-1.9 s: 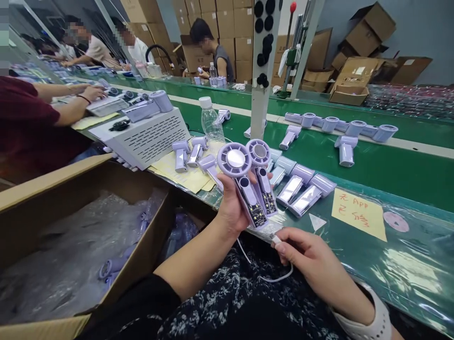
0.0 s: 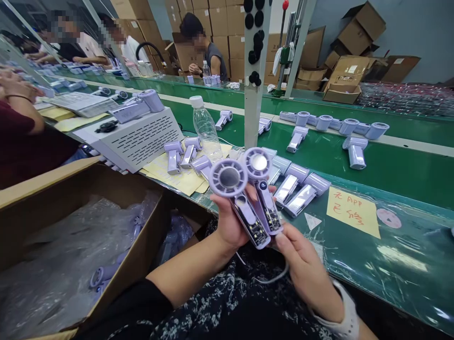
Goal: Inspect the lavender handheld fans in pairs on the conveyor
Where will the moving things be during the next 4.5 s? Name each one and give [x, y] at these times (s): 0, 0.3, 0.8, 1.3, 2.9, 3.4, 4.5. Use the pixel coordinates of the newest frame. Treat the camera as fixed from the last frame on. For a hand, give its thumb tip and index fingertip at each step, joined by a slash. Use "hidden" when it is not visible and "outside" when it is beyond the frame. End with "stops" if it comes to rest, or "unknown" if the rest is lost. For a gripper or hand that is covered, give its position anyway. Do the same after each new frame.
lavender handheld fan: [239, 201] [248, 208] [267, 226] [265, 224] [266, 236] [259, 210] [260, 208]
lavender handheld fan: [263, 188] [274, 194] [291, 211] [290, 216] [280, 189] [321, 213] [314, 219]
white charging cable: [268, 280] [282, 263] stops
left hand: [214, 195]/[256, 202] [228, 190]/[259, 202] [250, 215]/[278, 224] [244, 204]/[276, 229] [249, 255]/[256, 211] [271, 230]/[271, 207] [270, 218]/[271, 208]
right hand: [277, 232]/[275, 252] [330, 204]/[330, 196] [287, 212]/[307, 227] [294, 223]/[298, 224] [272, 252]/[269, 208] [312, 227]/[302, 220] [310, 227]/[296, 220]

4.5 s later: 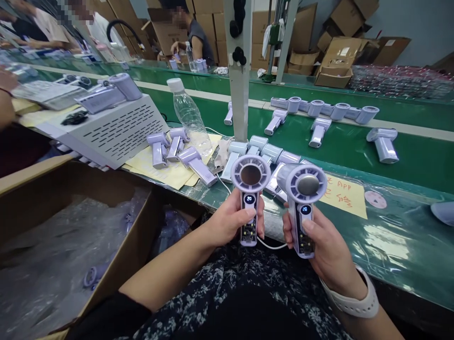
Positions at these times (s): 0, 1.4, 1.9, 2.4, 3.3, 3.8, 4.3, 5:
lavender handheld fan: [249, 198] [175, 206] [144, 199] [182, 201] [176, 200] [185, 187] [194, 175] [264, 197]
lavender handheld fan: [303, 206] [216, 190] [164, 188] [201, 198] [199, 198] [208, 186] [217, 176] [296, 189]
lavender handheld fan: [384, 144] [384, 144] [384, 144] [384, 144] [384, 144] [413, 140] [365, 140] [364, 201]
lavender handheld fan: [319, 131] [319, 131] [319, 131] [319, 131] [319, 131] [319, 131] [349, 136] [333, 183]
off-white wiping cloth: [222, 153] [222, 153] [218, 152] [237, 175] [222, 147] [223, 152] stops
left hand: [258, 208]/[260, 197] [147, 209]/[198, 202] [116, 193]/[163, 200] [165, 185]/[196, 208] [157, 186]/[186, 212] unknown
right hand: [298, 214]/[286, 208] [215, 189]/[213, 195] [205, 152]/[205, 157] [210, 148]/[216, 164] [204, 132]/[216, 123] [410, 142]/[416, 140] [340, 152]/[347, 155] [295, 202]/[297, 181]

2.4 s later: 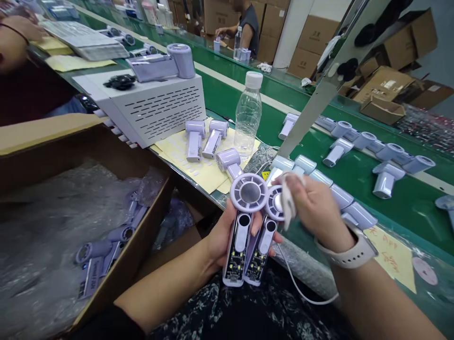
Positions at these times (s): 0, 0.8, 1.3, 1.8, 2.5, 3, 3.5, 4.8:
lavender handheld fan: [242, 225] [238, 222] [263, 209] [284, 198] hidden outside outside outside
lavender handheld fan: [268, 230] [269, 229] [293, 213] [309, 203] hidden outside outside outside
lavender handheld fan: [447, 206] [447, 206] outside [432, 197] [450, 289] stops
lavender handheld fan: [387, 178] [387, 178] [387, 178] [416, 190] [408, 250] stops
off-white wiping cloth: [287, 198] [268, 157] [267, 162] stops
left hand: [226, 200]/[254, 237] [218, 199]/[238, 236] unknown
right hand: [290, 171]/[277, 184] [272, 143]/[279, 134] outside [389, 199]/[394, 203] [402, 281]/[394, 247] outside/[418, 286] [448, 292]/[426, 298] outside/[440, 295]

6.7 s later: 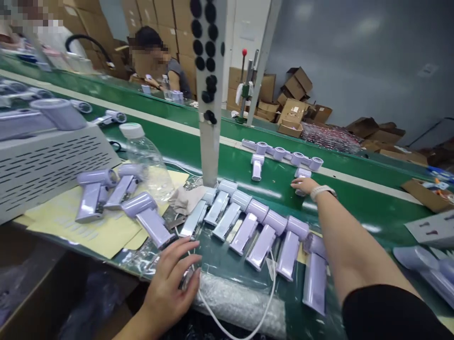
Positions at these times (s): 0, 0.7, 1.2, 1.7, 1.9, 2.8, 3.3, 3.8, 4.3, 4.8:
lavender handheld fan: [302, 179] [252, 189] [225, 245] [226, 239] [218, 240] [207, 244] [212, 250] [285, 264] [290, 276] [280, 273]
lavender handheld fan: [258, 166] [230, 216] [199, 262] [194, 257] [188, 260] [168, 267] [176, 280] [200, 242] [222, 269] [221, 271]
white charging cable: [238, 336] [238, 336] [248, 323] outside outside outside outside outside stops
left hand: [192, 264]/[199, 259] [199, 290]/[226, 229] [170, 280]/[213, 272] [142, 278]/[207, 272] [128, 288]/[199, 274] [101, 277]/[176, 281] outside/[192, 294] [202, 274]/[216, 259] outside/[237, 298] outside/[238, 291]
right hand: [292, 166]/[293, 165] [239, 256]/[244, 229] [281, 253]/[277, 251] outside [231, 326]/outside [222, 331]/outside [228, 330]/outside [265, 317]/[263, 264] [295, 331]/[273, 307] [280, 322]/[266, 297]

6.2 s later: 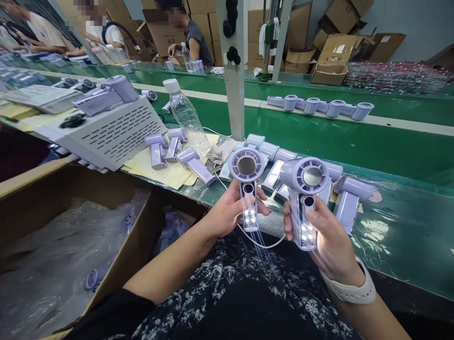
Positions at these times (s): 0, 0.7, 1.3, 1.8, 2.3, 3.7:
lavender handheld fan: [305, 199] [154, 187] [160, 201] [161, 209] [208, 173] [324, 212]
lavender handheld fan: [248, 187] [170, 205] [192, 211] [188, 208] [201, 191] [265, 199]
off-white wiping cloth: [221, 152] [214, 151] [203, 174] [205, 163] [218, 151] [218, 151]
left hand: [259, 197]/[257, 186] [145, 193]/[187, 204] [173, 190]/[209, 218] [172, 191]/[198, 218] [183, 198]/[223, 193] [275, 214]/[279, 202]
right hand: [303, 206]/[293, 202] [222, 154]/[218, 155] [189, 192]/[170, 159] [168, 156]/[189, 171] [234, 202]/[228, 179] [320, 196]/[304, 212]

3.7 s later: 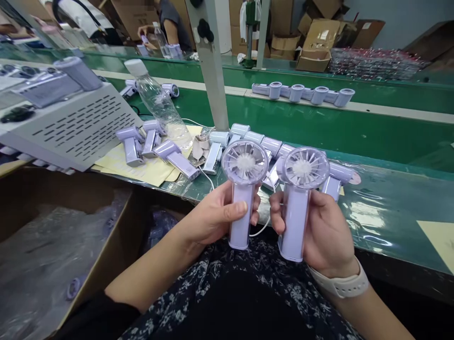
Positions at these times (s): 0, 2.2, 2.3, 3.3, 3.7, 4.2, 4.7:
lavender handheld fan: [336, 179] [336, 179] [336, 179] [333, 171] [248, 192] [231, 171] [216, 147]
lavender handheld fan: [299, 196] [312, 195] [315, 204] [447, 174] [447, 174] hidden hidden
lavender handheld fan: [243, 189] [222, 207] [289, 194] hidden hidden hidden hidden
light blue handheld fan: [214, 151] [214, 151] [214, 151] [190, 131] [223, 196] [204, 175] [194, 163]
white charging cable: [257, 232] [257, 232] [257, 232] [257, 232] [257, 232] [251, 237] [241, 254]
left hand: [252, 203]/[260, 191] [224, 217]/[195, 143] [293, 213]/[277, 147] [204, 145]/[191, 126] [203, 189]/[237, 192] [172, 158]/[215, 178] [150, 146]/[210, 169]
right hand: [300, 182]/[284, 198] [310, 236]/[304, 155] [293, 221]/[312, 156] [335, 165]/[350, 146] [260, 158]/[262, 147] [266, 177]/[266, 178] [229, 212]/[236, 230]

